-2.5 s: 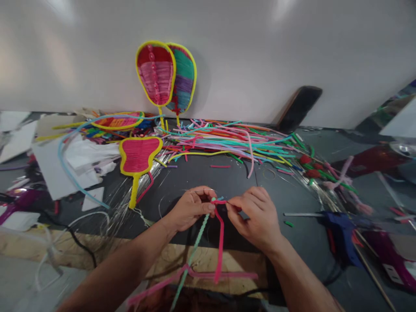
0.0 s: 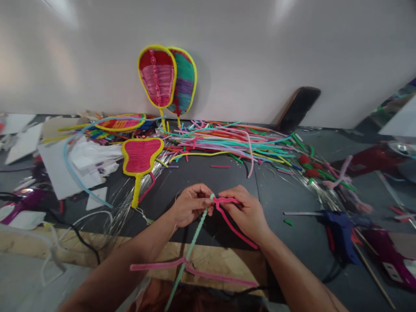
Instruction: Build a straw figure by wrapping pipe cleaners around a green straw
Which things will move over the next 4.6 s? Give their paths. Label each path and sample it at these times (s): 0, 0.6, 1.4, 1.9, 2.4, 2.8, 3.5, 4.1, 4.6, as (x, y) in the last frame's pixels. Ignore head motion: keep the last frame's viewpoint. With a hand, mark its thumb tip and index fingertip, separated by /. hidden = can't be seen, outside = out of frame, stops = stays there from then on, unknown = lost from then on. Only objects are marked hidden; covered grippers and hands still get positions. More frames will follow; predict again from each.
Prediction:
green straw figure with pink arms: (186, 261) (185, 262) (188, 261) (194, 271) (198, 272) (195, 274) (193, 270) (190, 266) (190, 266)
hot pink pipe cleaner: (225, 218) (222, 218) (226, 211) (235, 210) (234, 211) (231, 213) (233, 209) stops
left hand: (213, 202)/(210, 197) (213, 200)/(211, 199) (214, 197)/(210, 195) (219, 197)/(215, 193) (218, 196)/(212, 194) (218, 198)/(213, 197) (217, 195)/(214, 194) (215, 197)/(213, 193) (218, 200)/(212, 196)

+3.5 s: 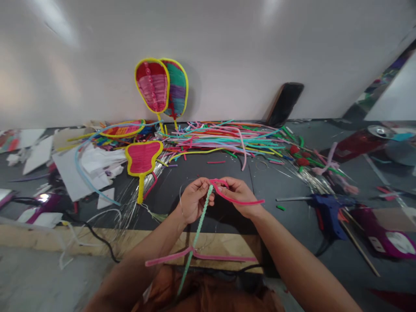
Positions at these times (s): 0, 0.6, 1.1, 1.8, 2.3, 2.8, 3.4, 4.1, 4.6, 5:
green straw figure with pink arms: (192, 249) (190, 246) (190, 246) (190, 240) (211, 239) (208, 240) (207, 240) (213, 231) (217, 226) (216, 225)
hot pink pipe cleaner: (226, 197) (225, 196) (226, 197) (257, 177) (246, 191) (241, 189) (241, 191) (264, 182) stops
left hand: (211, 185)/(209, 186) (209, 187)/(208, 185) (212, 190)/(208, 187) (205, 180)/(200, 177) (234, 181)/(228, 178) (230, 184)/(226, 179) (231, 185)/(226, 182) (217, 205)/(218, 196) (221, 222)/(219, 232) (220, 221)/(220, 226)
right hand: (217, 189)/(215, 189) (216, 187)/(215, 190) (216, 187)/(215, 191) (242, 168)/(241, 168) (237, 181)/(235, 177) (231, 180)/(231, 182) (231, 181)/(229, 179) (246, 173)/(247, 174) (250, 169)/(251, 172) (250, 170)/(250, 173)

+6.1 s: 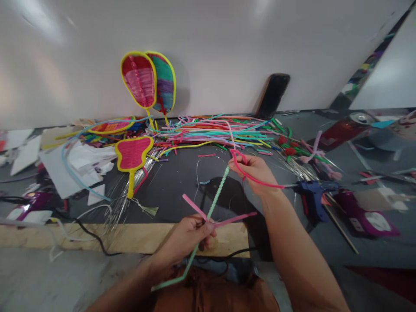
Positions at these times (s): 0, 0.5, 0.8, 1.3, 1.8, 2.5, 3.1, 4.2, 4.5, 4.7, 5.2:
green straw figure with pink arms: (207, 220) (194, 243) (190, 239) (187, 238) (186, 239) (182, 241) (182, 239) (181, 240) stops
hot pink pipe cleaner: (246, 174) (223, 190) (217, 192) (215, 190) (228, 174) (214, 174) (199, 179) (230, 180) (211, 190) (206, 196) (202, 198)
left hand: (214, 228)/(214, 236) (192, 176)/(192, 165) (205, 187)/(203, 183) (199, 184)/(198, 184) (192, 185)/(192, 184) (191, 185)/(192, 185) (188, 187)/(194, 184) (190, 183)/(191, 184) stops
right hand: (230, 165)/(231, 166) (210, 181)/(211, 183) (204, 181)/(203, 181) (203, 179)/(202, 179) (231, 158)/(229, 160) (206, 172)/(210, 176) (194, 190)/(195, 189) (227, 161)/(224, 159) (208, 174)/(205, 174) (203, 175)/(200, 175) (198, 181)/(192, 179)

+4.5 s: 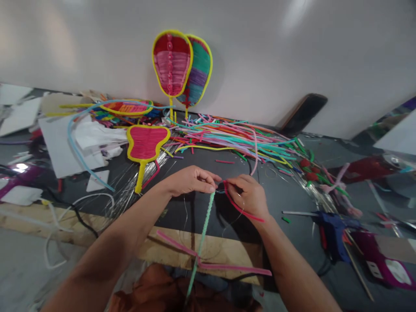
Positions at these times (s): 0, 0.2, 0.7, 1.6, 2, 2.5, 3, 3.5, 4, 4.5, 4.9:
hot pink pipe cleaner: (232, 202) (228, 208) (226, 210) (226, 210) (221, 211) (200, 199) (202, 195) (203, 195) (207, 195) (258, 157) (258, 157)
right hand: (230, 183)/(225, 182) (226, 183)/(222, 183) (220, 189)/(214, 186) (218, 190)/(215, 190) (218, 192)/(214, 192) (226, 189)/(222, 188) (235, 193)/(238, 194) (220, 210)/(226, 211) (240, 183)/(243, 189) (233, 189)/(231, 183) (220, 193)/(220, 190)

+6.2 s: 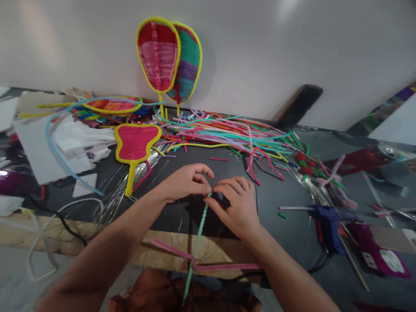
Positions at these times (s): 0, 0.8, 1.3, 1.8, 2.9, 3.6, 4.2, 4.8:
green straw figure with pink arms: (193, 259) (187, 260) (185, 260) (184, 260) stops
mint green pipe cleaner: hidden hidden hidden hidden hidden hidden (309, 58) (299, 89)
left hand: (212, 191)/(212, 180) (206, 190)/(209, 180) (204, 188)/(207, 180) (204, 188)/(206, 180) stops
right hand: (208, 197)/(213, 193) (231, 162)/(227, 150) (224, 156)/(224, 144) (228, 159)/(221, 156) (252, 124)/(248, 120) (242, 130)/(239, 131) (296, 68)/(298, 69) (306, 75)/(315, 71)

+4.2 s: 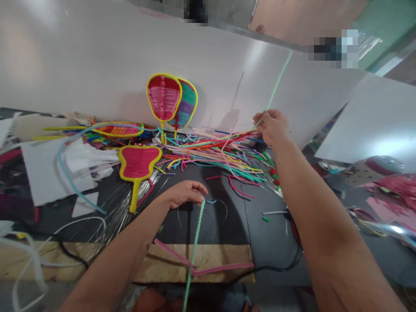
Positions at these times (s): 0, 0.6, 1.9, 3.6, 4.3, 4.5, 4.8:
mint green pipe cleaner: (268, 109) (265, 126) (278, 74) (251, 187) (266, 202) (261, 196) (245, 200)
right hand: (262, 114)/(263, 115) (268, 119)/(272, 117) (267, 78)/(278, 72) (243, 188)/(239, 188) (237, 192)/(233, 195) (235, 187)/(228, 186) (219, 199)/(216, 202)

